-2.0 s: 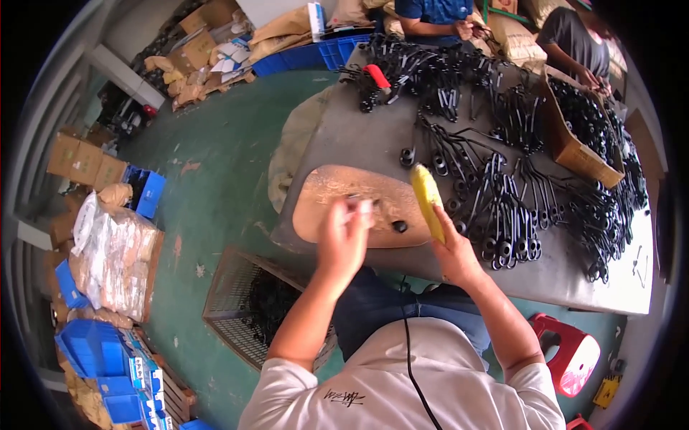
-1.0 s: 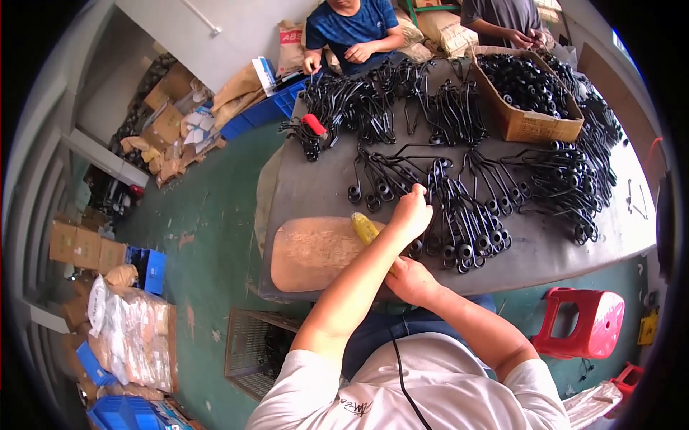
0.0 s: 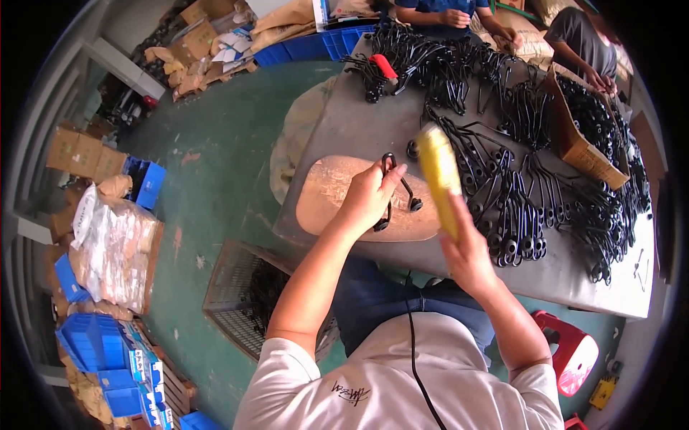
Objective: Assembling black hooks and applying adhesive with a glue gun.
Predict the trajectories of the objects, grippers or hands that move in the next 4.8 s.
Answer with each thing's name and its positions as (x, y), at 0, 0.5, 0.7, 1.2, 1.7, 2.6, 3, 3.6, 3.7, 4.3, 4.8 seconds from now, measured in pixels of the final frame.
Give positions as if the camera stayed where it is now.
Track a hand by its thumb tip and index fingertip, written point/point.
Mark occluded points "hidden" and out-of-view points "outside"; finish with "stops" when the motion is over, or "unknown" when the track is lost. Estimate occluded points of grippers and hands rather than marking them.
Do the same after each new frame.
yellow tape-wrapped stick: (441, 181) (476, 178) (468, 173) (430, 202) (421, 205) (422, 202) (457, 225) (427, 208) (442, 201) (430, 203) (425, 205)
black double wire hook: (396, 191) (401, 189) (403, 186) (326, 220) hidden hidden hidden hidden hidden hidden hidden
black double wire hook: hidden hidden hidden hidden hidden (516, 196) (395, 187) (396, 202) (400, 201) (407, 199) hidden
left hand: (401, 169)/(400, 173) (405, 187)/(399, 183) (408, 185)/(399, 181) (300, 199)/(299, 201) (379, 193)/(374, 179) (520, 190)/(513, 160) (390, 155)/(407, 153) (400, 180)/(398, 174) (402, 182)/(400, 180) (415, 198)/(404, 196) (243, 243)/(241, 241)
right hand: (445, 233)/(455, 190) (471, 228)/(490, 182) (458, 228)/(476, 185) (438, 239)/(443, 203) (426, 245)/(429, 203) (419, 244)/(426, 207) (459, 256)/(466, 216) (434, 246)/(436, 206) (448, 238)/(454, 199) (438, 240)/(442, 202) (427, 244)/(433, 203)

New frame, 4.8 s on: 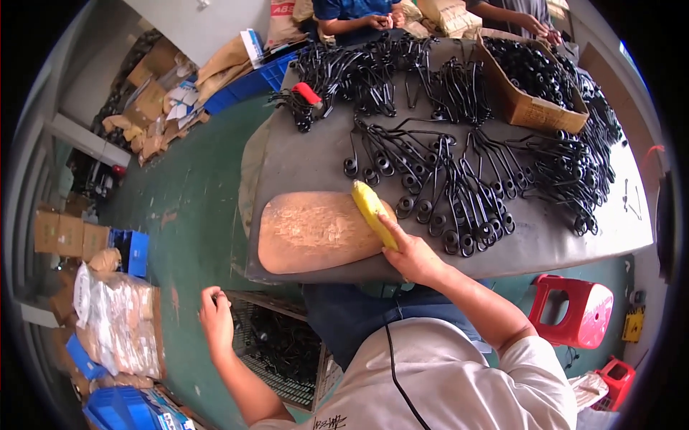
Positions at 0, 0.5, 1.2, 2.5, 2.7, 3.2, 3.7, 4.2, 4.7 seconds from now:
yellow tape-wrapped stick: (376, 216) (368, 210) (394, 225) (386, 191) (387, 204) (369, 221) (363, 217) (368, 218) (415, 206)
black double wire hook: hidden (443, 206) (345, 187) (359, 212) (350, 221) hidden hidden hidden hidden
black double wire hook: hidden hidden hidden hidden hidden hidden (470, 202) (482, 185) (344, 212)
left hand: (220, 294)/(219, 292) (442, 205)/(435, 188) (332, 171)/(349, 162) (361, 210)/(353, 209) (350, 219)/(340, 216) (233, 279)/(222, 270) (470, 196)/(457, 179) (487, 180)/(462, 141) (340, 185)/(356, 183)
right hand: (388, 253)/(384, 212) (376, 252)/(375, 218) (405, 251)/(403, 217) (407, 243)/(405, 201) (400, 245)/(396, 206) (385, 258)/(376, 219) (371, 262)/(371, 223) (381, 260)/(374, 224) (424, 244)/(427, 198)

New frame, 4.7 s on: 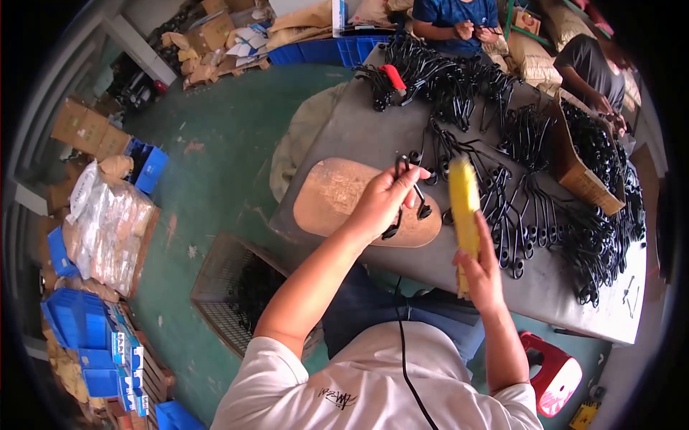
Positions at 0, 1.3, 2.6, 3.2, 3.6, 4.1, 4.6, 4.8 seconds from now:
yellow tape-wrapped stick: (465, 217) (435, 210) (411, 199) (459, 219) (425, 208) (480, 184) (422, 205) (417, 209)
black double wire hook: hidden hidden (476, 208) (402, 189) (408, 190) (406, 197) (333, 220) hidden
left hand: (415, 170)/(426, 175) (399, 196)/(392, 194) (487, 193)/(482, 182) (409, 167)/(420, 178) (412, 183)/(402, 185) (409, 194)/(402, 194) (314, 199)/(312, 199) (258, 226)/(254, 219)
right hand: (461, 254)/(476, 215) (436, 245)/(443, 209) (415, 252)/(420, 233) (454, 254)/(471, 217) (429, 247)/(432, 208) (469, 236)/(491, 192) (424, 244)/(431, 209) (415, 247)/(422, 209)

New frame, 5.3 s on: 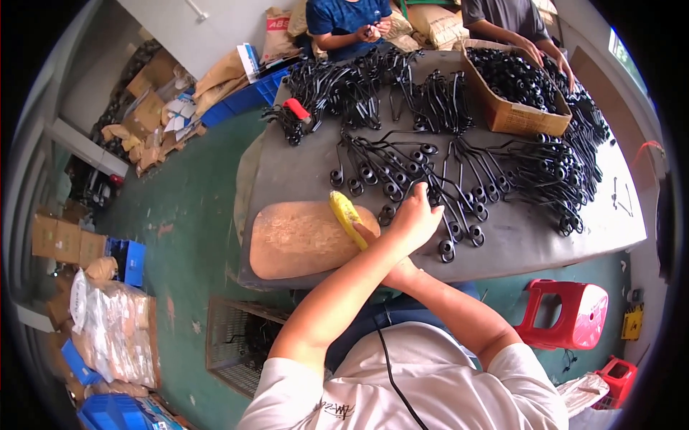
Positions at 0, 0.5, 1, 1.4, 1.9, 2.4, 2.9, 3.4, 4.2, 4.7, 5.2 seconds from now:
yellow tape-wrapped stick: (350, 220) (343, 214) (382, 187) (357, 212) (381, 187) (358, 210) (353, 224) (350, 226) (399, 171) (372, 226) (371, 198)
black double wire hook: (439, 213) (419, 186) (327, 219) (322, 217) (332, 217) (288, 251) hidden hidden hidden hidden hidden
black double wire hook: hidden hidden hidden hidden hidden hidden hidden (453, 205) (338, 218) stops
left hand: (437, 209)/(421, 184) (409, 176)/(408, 162) (326, 204)/(328, 204) (320, 199)/(319, 194) (338, 213)/(327, 214) (268, 237)/(263, 234) (325, 218)/(326, 205) (448, 178)/(453, 190) (335, 200)/(338, 200) (327, 204)/(328, 199) (338, 217)/(329, 219)
right hand: (355, 266)/(355, 226) (362, 255)/(360, 237) (395, 236)/(396, 190) (377, 246)/(368, 213) (393, 238)/(392, 193) (376, 246)/(369, 210) (367, 256)/(359, 222) (353, 252)/(351, 243) (407, 218)/(419, 170) (385, 248)/(377, 213) (384, 247)/(383, 205)

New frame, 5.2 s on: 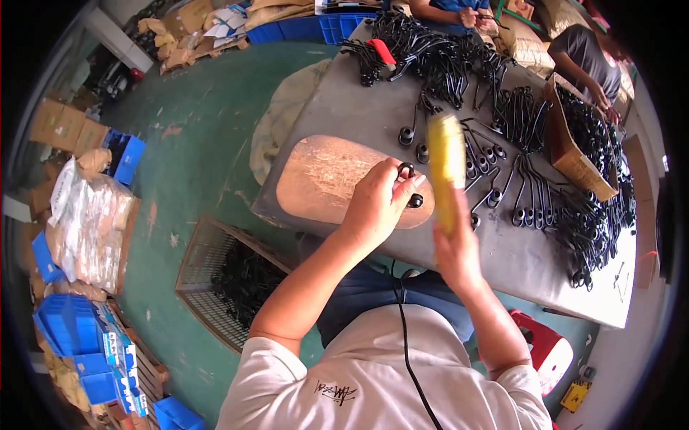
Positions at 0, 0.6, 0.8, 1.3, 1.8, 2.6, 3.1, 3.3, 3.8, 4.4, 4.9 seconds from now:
yellow tape-wrapped stick: (447, 174) (409, 190) (407, 188) (399, 177) (409, 200) (421, 180) (482, 157) (418, 186) (420, 190) (413, 186) (406, 175)
black double wire hook: (410, 184) (215, 218) hidden hidden hidden hidden hidden hidden hidden hidden hidden
black double wire hook: hidden (472, 196) (472, 196) (465, 195) (419, 132) (393, 172) (408, 180) (402, 176) (216, 212) hidden hidden
left hand: (416, 179)/(404, 177) (226, 213)/(220, 203) (251, 175)/(240, 159) (469, 186)/(460, 168) (425, 102)/(442, 119) (402, 156)/(391, 156) (416, 176)/(403, 174) (407, 172)/(401, 171) (225, 204)/(221, 198) (456, 145)/(448, 137) (453, 133)/(450, 138)
right hand: (439, 227)/(456, 186) (413, 228)/(419, 189) (409, 228)/(413, 189) (400, 227)/(400, 218) (413, 235)/(418, 200) (427, 219)/(425, 186) (463, 214)/(488, 169) (424, 231)/(426, 191) (426, 228)/(430, 192) (416, 228)/(422, 193) (413, 226)/(417, 198)

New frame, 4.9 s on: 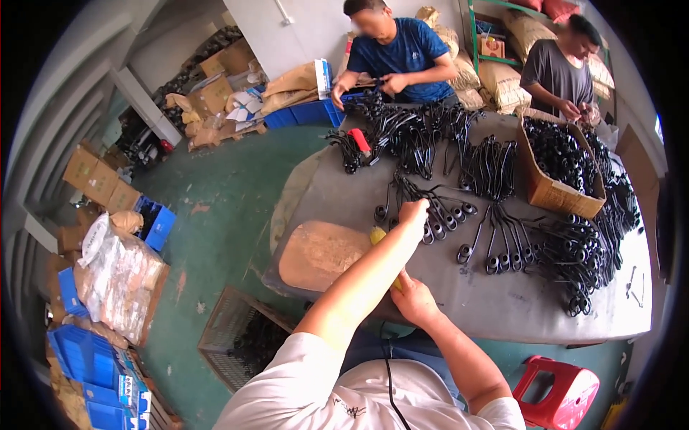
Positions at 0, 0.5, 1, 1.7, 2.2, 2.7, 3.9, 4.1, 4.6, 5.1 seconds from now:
yellow tape-wrapped stick: (383, 247) (397, 271) (421, 245) (420, 241) (390, 264) (391, 259) (389, 278) (386, 265) (416, 277) (380, 254)
black double wire hook: (421, 213) (402, 203) (367, 252) (361, 257) (360, 264) (274, 275) hidden hidden hidden hidden
black double wire hook: hidden hidden hidden hidden hidden hidden (391, 198) (401, 195) (357, 249) (355, 245)
left hand: (427, 201)/(425, 207) (412, 191)/(409, 189) (374, 238)/(377, 244) (366, 247)/(363, 246) (367, 260)/(356, 261) (266, 262)/(263, 254) (417, 206)/(402, 185) (409, 185)/(397, 175) (364, 224)/(376, 231) (361, 229)/(354, 229)
right hand: (394, 290)/(396, 265) (399, 295)/(401, 264) (420, 289)/(432, 250) (420, 284)/(431, 245) (397, 294)/(401, 262) (403, 291)/(400, 260) (389, 298)/(388, 268) (391, 297)/(388, 266) (417, 308)/(424, 275) (391, 285)/(387, 250)

